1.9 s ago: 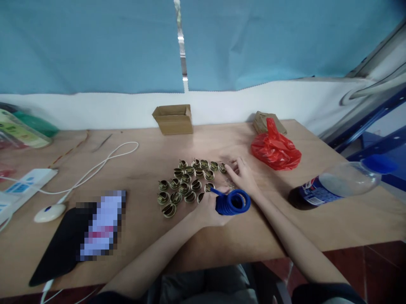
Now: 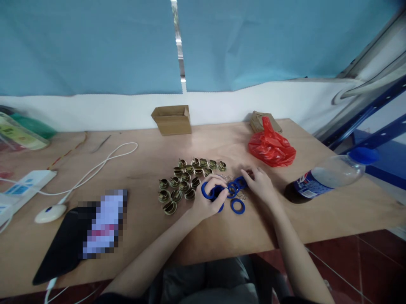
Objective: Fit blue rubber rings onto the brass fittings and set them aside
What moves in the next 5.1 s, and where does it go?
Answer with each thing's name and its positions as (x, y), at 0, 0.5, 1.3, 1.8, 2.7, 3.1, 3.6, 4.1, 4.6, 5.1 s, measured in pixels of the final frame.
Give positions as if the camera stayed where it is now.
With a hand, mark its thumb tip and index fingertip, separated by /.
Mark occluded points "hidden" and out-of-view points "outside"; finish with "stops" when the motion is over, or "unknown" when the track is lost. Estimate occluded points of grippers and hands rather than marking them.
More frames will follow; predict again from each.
blue rubber ring: (207, 190) (179, 189) (193, 215) (195, 228) (197, 217) (192, 219) (191, 217) (192, 219) (196, 222) (194, 223)
brass fitting: (170, 207) (170, 207) (170, 207) (170, 207) (182, 212) (191, 220) (191, 220) (193, 224) stops
left hand: (225, 188)/(226, 189) (201, 184)/(197, 200) (195, 220)/(196, 216) (190, 237)/(195, 224) (187, 216)/(182, 208) (194, 226)/(191, 210) (186, 223)/(188, 207) (186, 222)/(189, 211) (190, 224)/(195, 222) (188, 221)/(192, 225)
right hand: (242, 171)/(244, 174) (246, 166)/(247, 170) (239, 200)/(234, 198) (200, 223)/(196, 217) (201, 222)/(199, 207) (196, 228)/(192, 213) (197, 223)/(191, 210) (201, 221)/(193, 212) (205, 221)/(197, 217) (201, 221)/(193, 219)

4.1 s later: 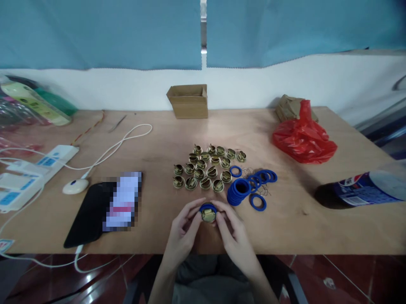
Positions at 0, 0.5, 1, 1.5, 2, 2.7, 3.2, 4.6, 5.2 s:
left hand: (202, 212)/(204, 201) (206, 215)/(210, 212) (203, 212)/(207, 215) (206, 215)/(210, 203) (207, 217)/(210, 205) stops
right hand: (218, 214)/(209, 203) (221, 214)/(213, 208) (218, 214)/(208, 210) (217, 213)/(213, 203) (219, 217)/(213, 206) (217, 232)/(210, 219) (270, 193)/(270, 195) (267, 189)/(267, 192) (270, 187)/(269, 190)

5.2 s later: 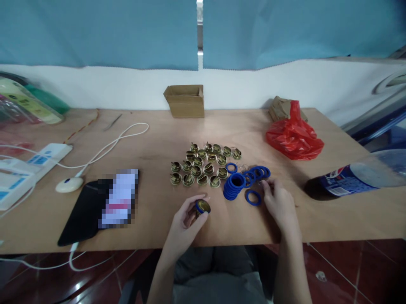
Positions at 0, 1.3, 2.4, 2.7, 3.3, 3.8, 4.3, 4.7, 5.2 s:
blue rubber ring: (201, 208) (206, 213) (207, 217) (209, 215) (208, 214) (203, 210) (206, 212) (204, 209) (210, 212)
brass fitting: (203, 206) (208, 212) (207, 217) (209, 214) (209, 213) (201, 212) (203, 215) (204, 210) (212, 211)
left hand: (206, 211)/(204, 199) (211, 224)/(206, 205) (211, 221)/(208, 209) (214, 224)/(209, 204) (212, 224)/(208, 203) (207, 217)/(205, 202) (212, 220)/(207, 203) (210, 215)/(205, 200) (213, 219)/(211, 202)
right hand: (264, 182)/(263, 185) (216, 204)/(216, 213) (209, 210)/(216, 225) (213, 205)/(216, 219) (212, 203)/(215, 219) (205, 219)/(204, 220) (212, 206)/(212, 218) (219, 211)/(214, 211) (221, 211)/(218, 217)

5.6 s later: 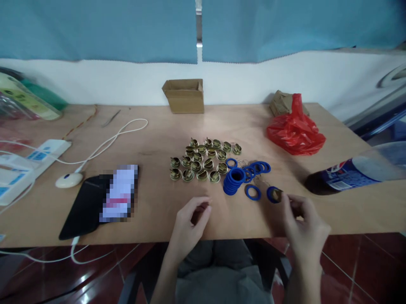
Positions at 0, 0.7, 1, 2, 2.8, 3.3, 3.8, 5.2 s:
blue rubber ring: (274, 194) (286, 196) stops
blue rubber ring: (252, 192) (253, 193) (252, 193) (231, 216) (207, 206) (207, 206) (207, 207) (203, 204)
brass fitting: (277, 194) (289, 194) stops
brass fitting: (214, 177) (214, 177) (215, 177) (204, 201) (208, 207) (207, 208) (206, 210) (203, 206)
left hand: (208, 208)/(211, 202) (208, 194)/(211, 186) (213, 181)/(215, 170) (209, 205)/(204, 195) (208, 215)/(205, 198) (201, 207)/(204, 194) (201, 207)/(206, 198) (196, 207)/(202, 197)
right hand: (282, 196)/(284, 200) (248, 198)/(250, 189) (247, 196)/(251, 186) (237, 225)/(226, 207) (205, 217)/(211, 209) (208, 216)/(209, 194) (215, 210)/(208, 198) (212, 209)/(210, 211)

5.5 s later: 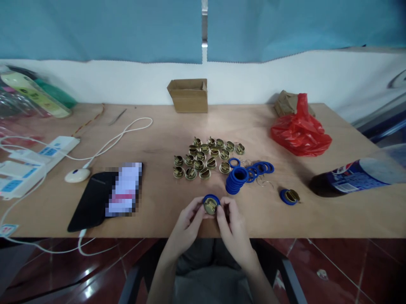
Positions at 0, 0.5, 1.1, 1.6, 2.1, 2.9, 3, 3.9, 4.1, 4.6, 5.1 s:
blue rubber ring: (211, 203) (211, 203) (207, 205) (204, 207) stops
left hand: (206, 206)/(211, 200) (205, 206)/(209, 200) (205, 209)/(208, 195) (212, 218)/(209, 199) stops
right hand: (220, 207)/(217, 208) (216, 211)/(212, 216) (217, 214)/(208, 207) (267, 185)/(267, 185) (262, 182)/(267, 186) (267, 188)/(269, 191) (267, 189)/(269, 191) (260, 195)/(263, 196) (254, 195)/(263, 197) (257, 192)/(265, 196) (256, 199)/(265, 202)

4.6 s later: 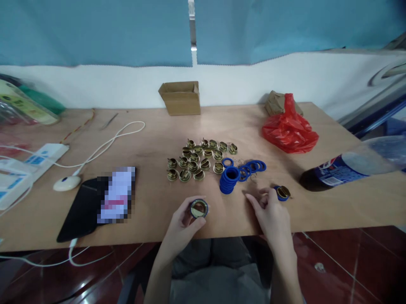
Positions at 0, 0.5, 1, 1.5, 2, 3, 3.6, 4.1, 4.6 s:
blue rubber ring: (199, 208) (199, 208) (200, 209) (200, 208) (204, 211) (206, 216) (203, 216) (208, 208) (209, 210)
brass fitting: (199, 208) (199, 208) (200, 209) (200, 208) (206, 210) (203, 216) stops
left hand: (206, 217)/(203, 200) (205, 217)/(204, 200) (207, 221)/(202, 198) (207, 220)/(202, 200) (212, 225)/(209, 199) (214, 227)/(208, 207) (211, 224)/(209, 207) (201, 217)/(207, 203) (201, 218)/(206, 209)
right hand: (250, 190)/(258, 194) (250, 197)/(258, 200) (251, 199)/(258, 204) (248, 200)/(254, 215) (218, 205)/(218, 221) (208, 218)/(213, 222) (208, 218)/(210, 223) (208, 221)/(202, 223) (209, 224)/(200, 225)

